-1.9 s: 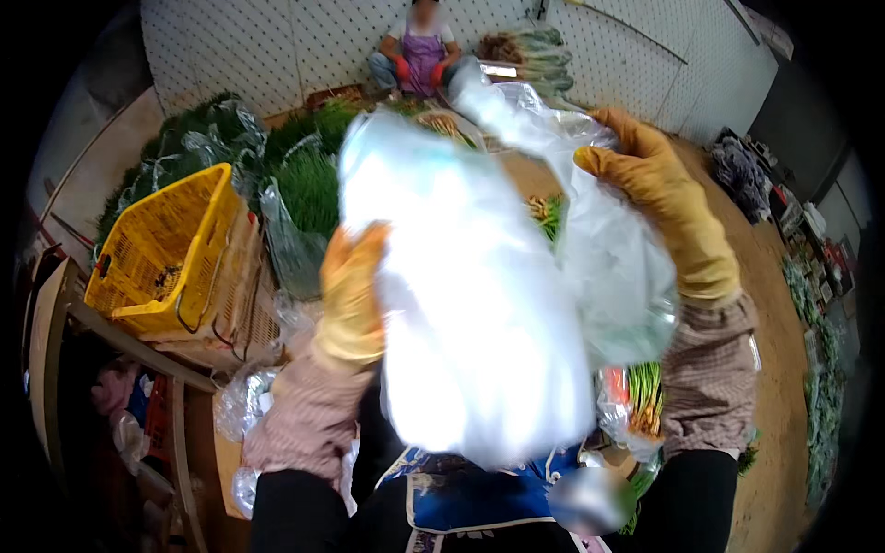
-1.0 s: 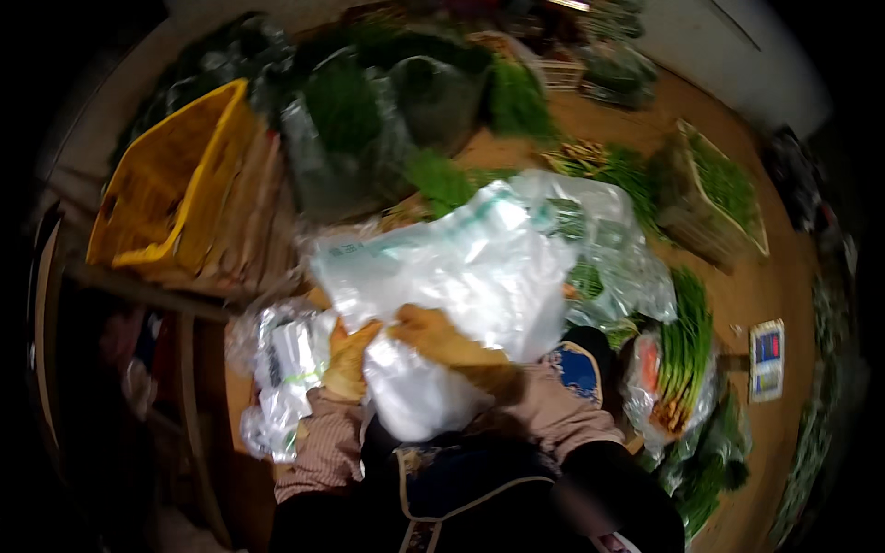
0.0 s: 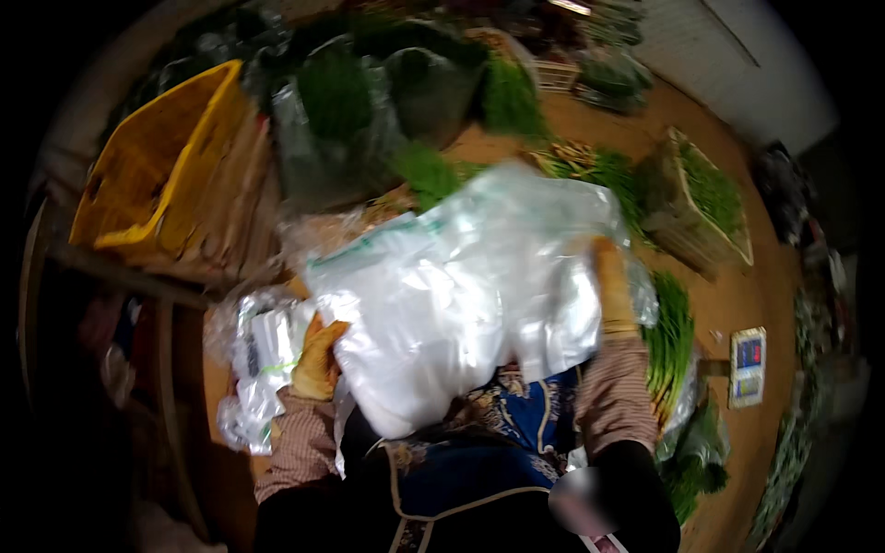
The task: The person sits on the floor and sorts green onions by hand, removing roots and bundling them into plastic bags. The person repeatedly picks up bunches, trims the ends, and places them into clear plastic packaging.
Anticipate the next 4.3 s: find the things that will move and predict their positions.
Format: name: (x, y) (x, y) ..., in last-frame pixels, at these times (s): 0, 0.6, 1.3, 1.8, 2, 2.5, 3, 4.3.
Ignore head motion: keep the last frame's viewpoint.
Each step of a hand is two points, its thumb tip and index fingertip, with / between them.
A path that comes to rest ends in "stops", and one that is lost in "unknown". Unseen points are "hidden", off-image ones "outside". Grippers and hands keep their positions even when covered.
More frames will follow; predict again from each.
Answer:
stack of white plastic bags: (401, 325) (394, 329) (398, 326) (397, 334) (399, 333) (396, 330) (264, 315) (264, 375)
loose translucent plastic bags: (553, 263) (546, 270) (546, 270) (546, 270) (546, 270) (547, 260) (618, 290) (578, 271)
left hand: (346, 325)/(341, 297) (364, 316)/(353, 296) (376, 314)/(362, 295) (364, 316)/(354, 296) (366, 315)/(351, 294) (358, 319)/(350, 299) (180, 357)/(176, 349) (433, 253)/(500, 268)
right hand: (601, 251)/(591, 246) (424, 281)/(421, 290) (387, 322)/(394, 307) (430, 285)/(427, 292) (431, 282)/(432, 289) (496, 261)/(495, 269) (706, 248)/(738, 229) (592, 269)/(596, 261)

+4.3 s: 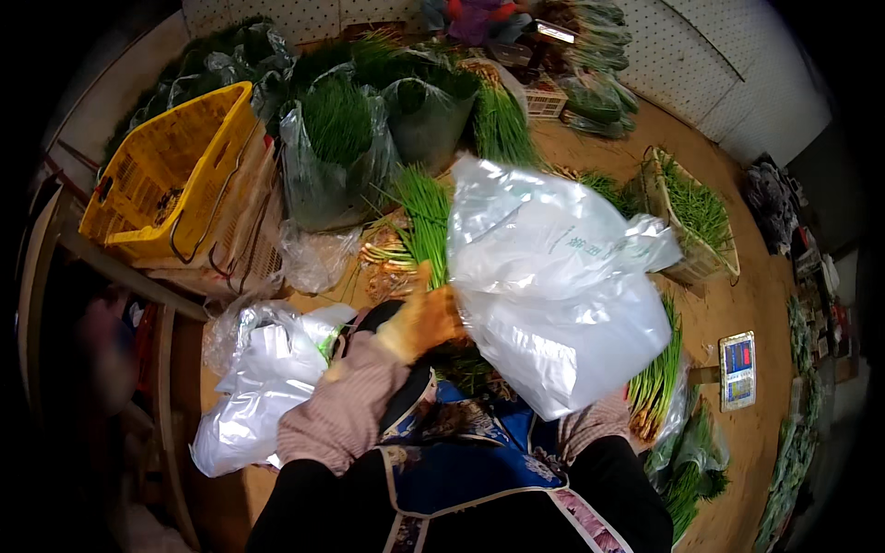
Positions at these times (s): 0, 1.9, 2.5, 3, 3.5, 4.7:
loose translucent plastic bags: (560, 283) hidden outside outside outside hidden
few loose green onions: hidden (497, 242) (497, 242) (497, 242) (500, 244) (664, 369)
left hand: (423, 261)/(485, 278) (467, 292)/(474, 285) (484, 304)/(493, 300) (423, 243)/(432, 243) (433, 349)/(441, 344) (461, 356)/(461, 359)
right hand: (574, 283)/(578, 275) (660, 78)/(679, 74) (413, 113)/(416, 91) (578, 278)/(581, 261) (500, 290)/(528, 259) (649, 400)/(662, 385)

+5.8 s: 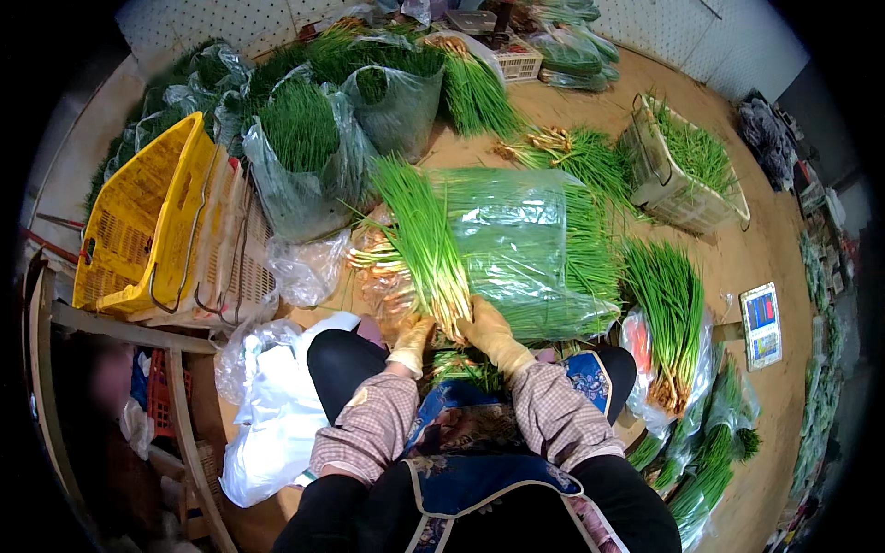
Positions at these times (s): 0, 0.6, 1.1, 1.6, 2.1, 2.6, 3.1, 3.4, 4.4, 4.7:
small bunch of green onions: (418, 256) (425, 247) (422, 248) (413, 248) (411, 251) (399, 253) (482, 286) (470, 289) (428, 276) (444, 269)
large bunch of green onions: (436, 249) (445, 236) (511, 229) stops
left hand: (433, 317)/(434, 312) (450, 304)/(442, 286) (446, 308)/(435, 292) (449, 309)/(449, 306) (440, 313)/(435, 306) (416, 299)/(418, 286) (483, 369)/(485, 360) (474, 367)/(478, 368) (459, 351)/(464, 340) (475, 349)/(478, 338)
right hand: (459, 320)/(473, 302) (481, 294)/(486, 292) (533, 294)/(522, 295) (466, 299)/(480, 279) (448, 300)/(461, 283) (450, 315)/(447, 301) (471, 337)/(464, 331) (469, 348)/(457, 343) (495, 372)/(496, 373) (457, 341)/(459, 307)

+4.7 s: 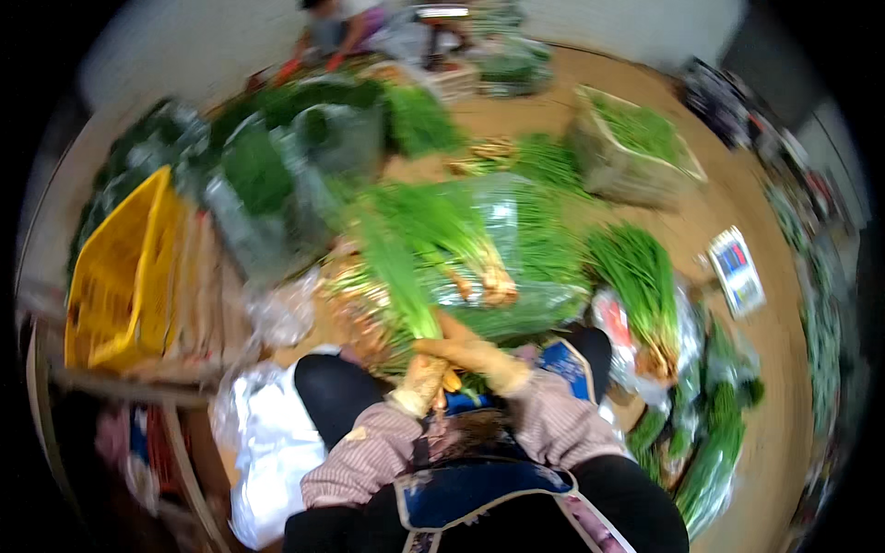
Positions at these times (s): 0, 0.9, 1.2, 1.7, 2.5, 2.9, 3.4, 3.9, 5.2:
small bunch of green onions: (404, 283) (646, 297) (641, 282) stops
large bunch of green onions: (459, 239) (459, 239) (459, 239) (451, 226) (426, 271) (416, 284) (426, 286) (427, 279) (429, 288)
left hand: (445, 351)/(447, 341) (414, 366)/(407, 345) (427, 362)/(420, 345) (432, 352)/(433, 344) (430, 331)/(451, 330) (443, 354)/(435, 336) (445, 358)/(433, 334) (445, 357)/(431, 338) (424, 345)/(439, 336)
right hand: (424, 344)/(422, 313) (649, 330)/(677, 318) (601, 284)/(612, 256) (491, 274)/(503, 246) (436, 361)/(427, 348) (444, 329)/(448, 316) (446, 340)/(447, 335) (427, 331)/(436, 329) (451, 338)/(454, 327)

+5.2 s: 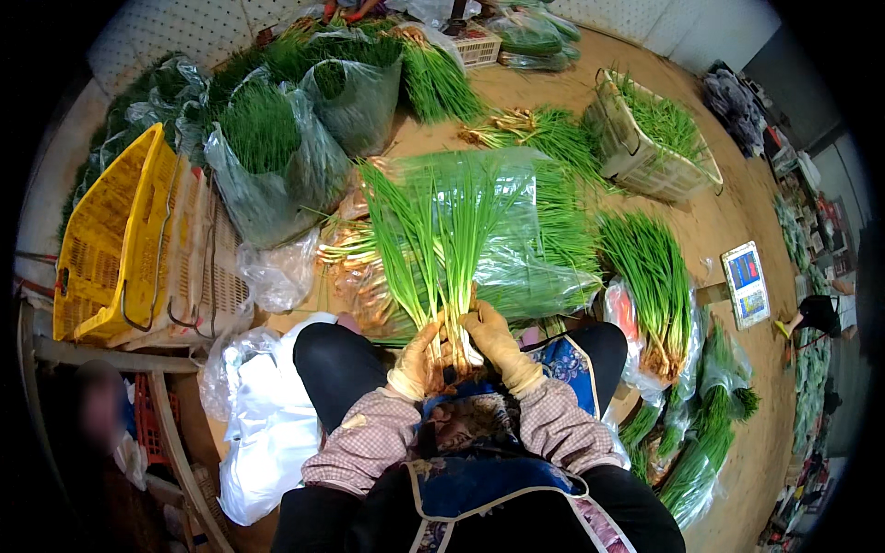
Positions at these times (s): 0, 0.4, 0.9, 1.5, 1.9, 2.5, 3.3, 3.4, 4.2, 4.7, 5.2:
large bunch of green onions: (442, 263) (442, 265) (434, 266) (439, 263) (442, 265) (434, 262) (436, 259) (437, 259) (465, 257) (504, 232) (498, 260)
left hand: (434, 324)/(449, 315) (438, 324)/(456, 320) (438, 326)/(459, 325) (447, 328)/(453, 320) (457, 336)/(462, 326) (456, 333)/(450, 313) (443, 325)/(449, 312) (446, 325)/(452, 309) (492, 371)/(486, 340) (417, 287)/(425, 275) (330, 196)/(312, 158)
right hand: (463, 318)/(465, 306) (466, 314)/(464, 305) (471, 294)/(480, 280) (457, 287)/(468, 284) (493, 259)/(499, 263) (448, 299)/(461, 291) (445, 284)/(455, 284) (467, 275)/(476, 277) (467, 323)/(475, 306) (545, 318)/(538, 290) (585, 364)/(577, 310)

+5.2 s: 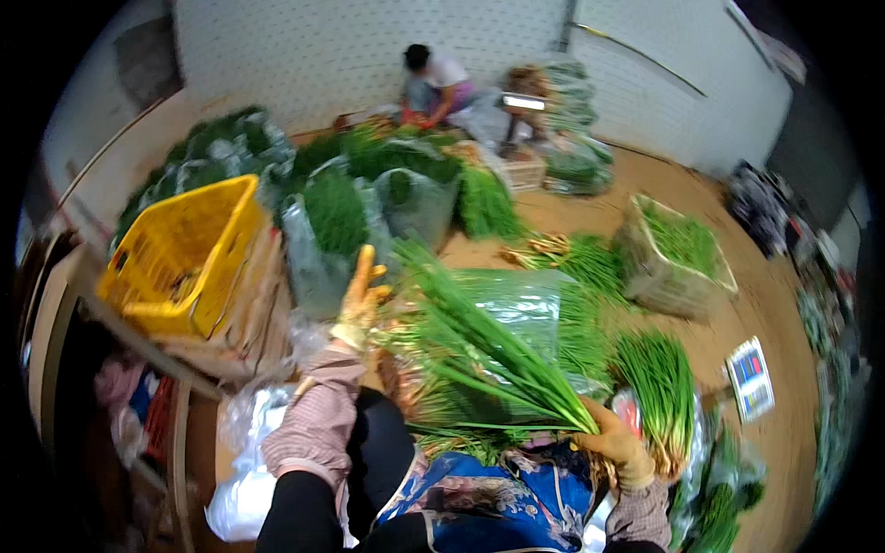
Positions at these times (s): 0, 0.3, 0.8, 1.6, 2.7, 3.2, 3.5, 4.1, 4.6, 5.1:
large bunch of green onions: (505, 353) (504, 387) (563, 377) (661, 385) (649, 381) stops
thin bunch of green onions: (448, 334) (448, 334) (448, 334) (448, 334) (448, 334) (448, 334) (449, 324) (461, 372) (467, 378) (466, 370)
left hand: (382, 289)/(371, 256) (372, 288)/(382, 280) (362, 276)/(364, 275) (411, 418)/(416, 407) (435, 443)/(436, 436) (447, 431)/(449, 426) (450, 412)/(455, 412) (466, 409)/(476, 402) (465, 421)/(470, 414) (467, 418)/(479, 409)
right hand: (573, 440)/(569, 397) (579, 455)/(569, 409) (618, 452)/(622, 405) (659, 436)/(681, 418) (656, 424)/(683, 403) (536, 384)/(540, 361) (467, 375)/(472, 369) (476, 436)/(470, 435) (472, 400)/(481, 405) (494, 414)/(493, 424)

